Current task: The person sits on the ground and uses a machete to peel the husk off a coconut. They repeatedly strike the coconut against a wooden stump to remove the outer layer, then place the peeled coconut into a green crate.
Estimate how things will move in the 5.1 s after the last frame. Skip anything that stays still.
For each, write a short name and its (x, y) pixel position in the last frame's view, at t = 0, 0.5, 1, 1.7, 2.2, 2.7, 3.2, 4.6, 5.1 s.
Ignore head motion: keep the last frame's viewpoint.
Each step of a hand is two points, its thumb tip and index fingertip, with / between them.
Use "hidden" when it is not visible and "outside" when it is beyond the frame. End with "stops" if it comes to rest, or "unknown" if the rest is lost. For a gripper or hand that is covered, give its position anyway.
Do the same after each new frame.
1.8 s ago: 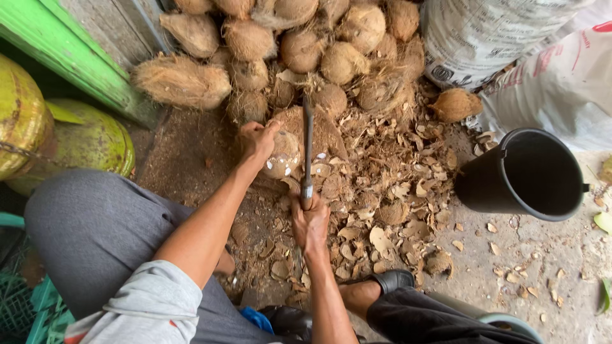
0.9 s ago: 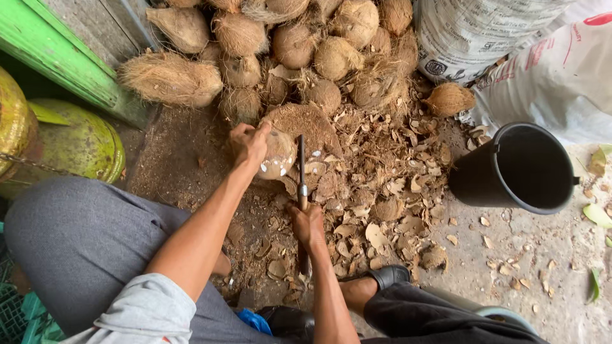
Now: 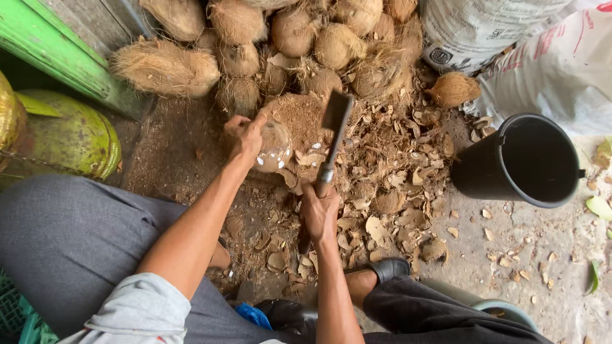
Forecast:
partly shelled brown coconut with white spots: (268, 146) (262, 146) (279, 147) (288, 147) (272, 145) (268, 157) (277, 158) (282, 152) (270, 157)
machete with wooden handle: (328, 168) (302, 187) (314, 180) (319, 187) (315, 200) (351, 187) (341, 183) (312, 185) (318, 193)
left hand: (261, 119)/(254, 129) (252, 116)/(245, 127) (271, 120)/(256, 137) (300, 133)/(282, 123) (271, 119)/(256, 117) (283, 139)/(267, 130) (272, 123)/(272, 135) (279, 124)/(281, 134) (273, 126)/(267, 129)
right hand: (304, 188)/(306, 203) (281, 200)/(282, 209) (294, 199)/(297, 208) (306, 205)/(308, 215) (311, 218)/(311, 226) (337, 196)/(339, 205) (321, 200)/(324, 210) (301, 206)/(302, 213) (304, 201)/(309, 215)

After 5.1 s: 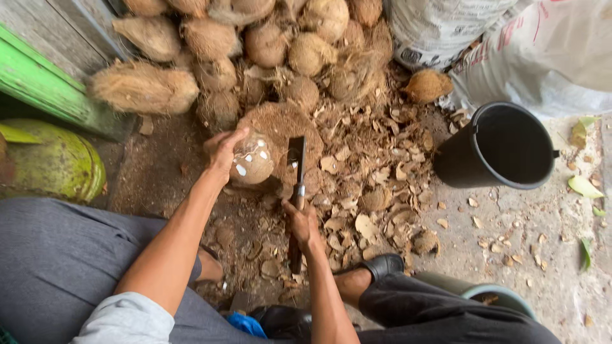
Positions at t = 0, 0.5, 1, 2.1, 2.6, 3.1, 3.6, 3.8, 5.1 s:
machete with wooden handle: (299, 190) (293, 185) (295, 176) (298, 181) (292, 186) (302, 176) (292, 182) (287, 187) (296, 181)
left hand: (248, 128)/(243, 132) (252, 126)/(251, 132) (253, 127)/(249, 139) (256, 129)/(252, 135) (249, 133)/(249, 138) (220, 131)/(226, 137) (228, 128)/(229, 135) (229, 126)/(233, 135) (235, 131)/(223, 144)
right hand: (286, 199)/(291, 213) (281, 198)/(286, 211) (282, 191)/(281, 206) (285, 188)/(292, 208) (279, 207)/(283, 218) (281, 187)/(280, 198) (278, 190)/(277, 199) (274, 197)/(272, 205) (282, 190)/(280, 198)

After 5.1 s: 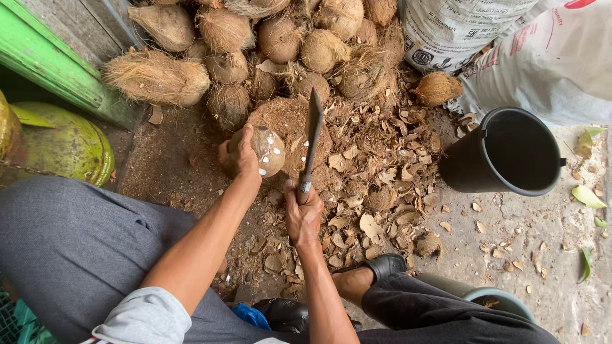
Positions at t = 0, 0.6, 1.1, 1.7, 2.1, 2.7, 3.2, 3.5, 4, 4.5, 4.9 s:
partly shelled brown coconut with white spots: (259, 152) (248, 157) (260, 156) (264, 152) (261, 155) (268, 159) (268, 160) (271, 153) (263, 158) (268, 153) (263, 156)
machete with wooden handle: (306, 178) (297, 201) (295, 193) (319, 174) (291, 183) (309, 181) (302, 185) (322, 173) (307, 180) (319, 170) (297, 187)
left hand: (248, 125)/(235, 138) (245, 132)/(237, 135) (255, 124)/(245, 135) (260, 119)/(259, 129) (256, 123)/(257, 124) (271, 127)/(263, 125) (272, 126)/(268, 127) (270, 128)/(265, 129) (272, 120)/(264, 126) (266, 129)/(263, 136) (260, 129)/(258, 135)
right hand: (292, 186)/(289, 194) (293, 216)/(297, 225) (277, 207)/(282, 219) (296, 189)/(299, 205) (281, 195)/(284, 213) (295, 192)/(296, 205) (292, 197)/(290, 207) (299, 186)/(300, 201) (298, 190)/(300, 199) (301, 189)/(303, 204) (288, 206)/(287, 214)

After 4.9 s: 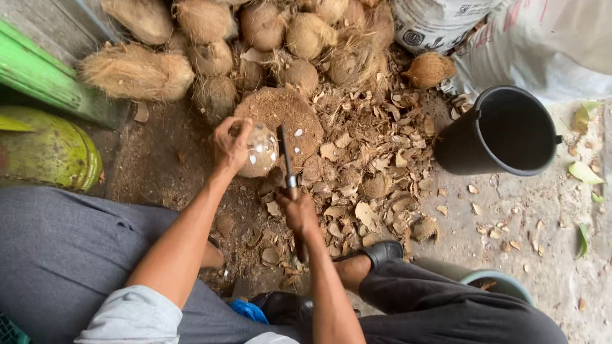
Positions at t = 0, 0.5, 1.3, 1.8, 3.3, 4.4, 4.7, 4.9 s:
machete with wooden handle: (291, 181) (293, 183) (287, 181) (288, 180) (310, 169) (291, 176) (294, 178) (286, 180)
left hand: (249, 123)/(248, 129) (247, 121)/(248, 133) (254, 123)/(251, 129) (251, 125)/(247, 132) (258, 127)/(251, 128) (245, 130)/(236, 126) stops
right hand: (282, 201)/(282, 208) (284, 194)/(281, 201) (284, 192)/(282, 204) (278, 190)/(278, 203) (292, 182)/(291, 193) (278, 195)/(280, 199) (279, 188)/(277, 195) (280, 199)/(284, 202)

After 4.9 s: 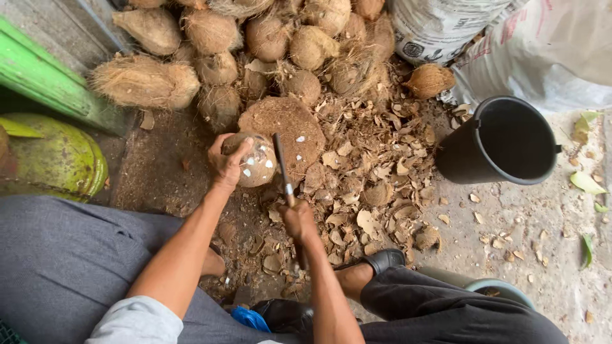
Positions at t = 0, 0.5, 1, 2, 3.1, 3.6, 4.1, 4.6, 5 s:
partly shelled brown coconut with white spots: (251, 160) (250, 160) (251, 157) (228, 145) (267, 157) (273, 151) (280, 155) (266, 155) (270, 151)
machete with wooden handle: (289, 188) (288, 191) (284, 195) (362, 193) (310, 183) (322, 173) (313, 178) (301, 182) (324, 175)
left hand: (247, 144)/(240, 137) (247, 140)/(240, 138) (239, 131)/(236, 133) (228, 131)/(204, 131) (263, 125)/(261, 135) (265, 129)/(264, 133) (268, 130)/(263, 138) (276, 136)/(263, 135) (281, 129)/(262, 122)
right hand: (282, 207)/(286, 210) (279, 208)/(277, 214) (269, 209)/(267, 215) (340, 193)/(339, 201) (294, 192)/(296, 203) (298, 194)/(301, 212) (294, 191)/(296, 215) (286, 194)/(293, 204) (302, 184)/(304, 201)

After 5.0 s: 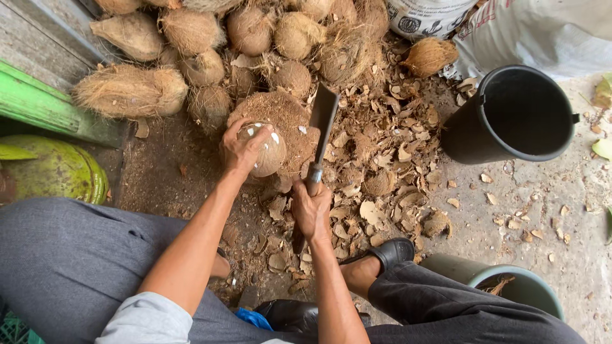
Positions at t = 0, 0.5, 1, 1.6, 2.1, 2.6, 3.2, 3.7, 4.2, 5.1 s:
partly shelled brown coconut with white spots: (260, 150) (261, 151) (264, 151) (255, 150) (246, 150) (247, 155) (246, 156) (245, 159) (243, 164) (250, 161)
machete with wooden handle: (316, 169) (309, 171) (301, 179) (289, 185) (290, 189) (291, 181) (288, 183) (292, 179) (284, 189) (289, 184)
left hand: (268, 126)/(250, 121) (270, 125)/(258, 123) (274, 129)/(257, 118) (262, 134)/(259, 129) (254, 135)/(236, 124) (254, 145)/(236, 130) (253, 150)/(232, 132) (241, 130)/(238, 132) (238, 135)/(227, 151) (260, 146)/(242, 139)
right hand: (294, 181)/(298, 197) (292, 186)/(298, 199) (288, 194)/(294, 207) (280, 201)/(284, 214) (278, 202)/(285, 211) (280, 193)/(282, 206) (282, 200)/(287, 209) (279, 192)/(287, 207) (271, 202)/(274, 212) (276, 199)/(282, 210)

